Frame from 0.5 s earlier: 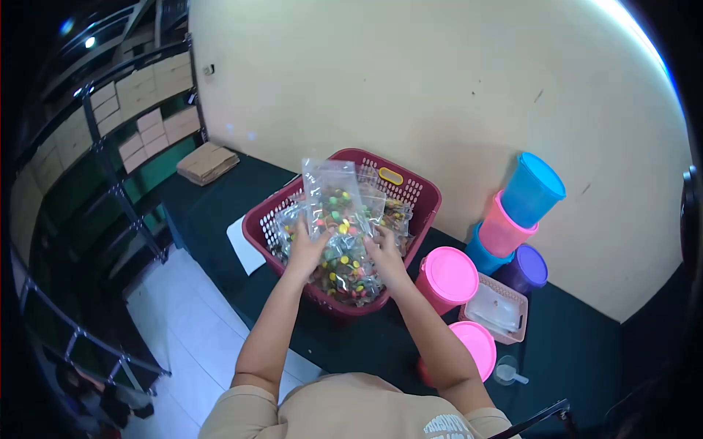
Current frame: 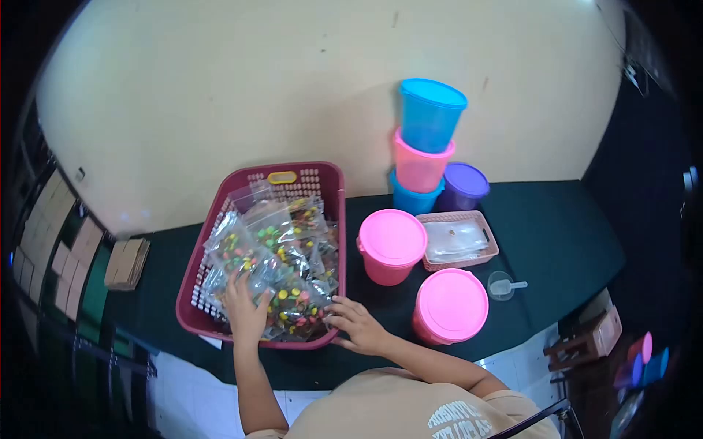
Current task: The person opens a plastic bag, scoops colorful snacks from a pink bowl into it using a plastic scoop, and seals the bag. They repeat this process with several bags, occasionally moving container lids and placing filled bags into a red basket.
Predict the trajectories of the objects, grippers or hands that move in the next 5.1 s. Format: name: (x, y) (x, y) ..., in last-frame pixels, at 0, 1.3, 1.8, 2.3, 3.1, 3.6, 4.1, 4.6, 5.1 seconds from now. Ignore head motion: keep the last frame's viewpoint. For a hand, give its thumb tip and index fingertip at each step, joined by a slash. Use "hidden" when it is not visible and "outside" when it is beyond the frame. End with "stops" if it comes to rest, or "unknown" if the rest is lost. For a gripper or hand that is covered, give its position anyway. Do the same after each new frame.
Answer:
empty clear zip bag: hidden hidden hidden hidden (457, 238) (480, 223) (478, 286) (452, 330) (427, 330)
left hand: (266, 295)/(246, 275) (459, 254)/(456, 254) (454, 259)/(449, 255) (452, 256)/(451, 238) (456, 249)/(453, 232) (465, 224)/(450, 206) (464, 281)/(455, 265) (438, 301)/(444, 275) (434, 336)/(422, 337)
right hand: (333, 341)/(325, 319) (467, 259)/(465, 261) (464, 260)/(458, 249) (465, 261)/(460, 246) (463, 245)/(464, 244) (503, 233)/(504, 237) (512, 270)/(491, 281) (473, 312)/(468, 315) (424, 340)/(426, 339)

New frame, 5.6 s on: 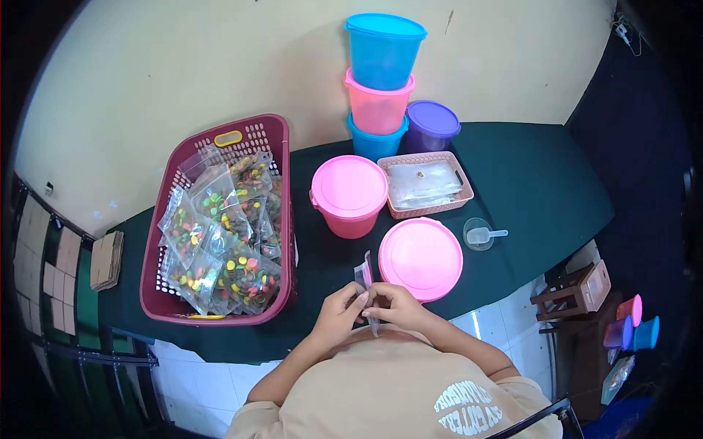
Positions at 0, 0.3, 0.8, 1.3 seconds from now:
empty clear zip bag: (368, 292) (369, 289) (354, 274) (354, 287)
left hand: (366, 295)/(367, 299) (364, 299)/(366, 302) (368, 307)/(360, 302) (386, 331)/(385, 281)
right hand: (363, 314)/(369, 308) (365, 311)/(372, 308) (380, 300)/(381, 293) (393, 291)/(384, 283)

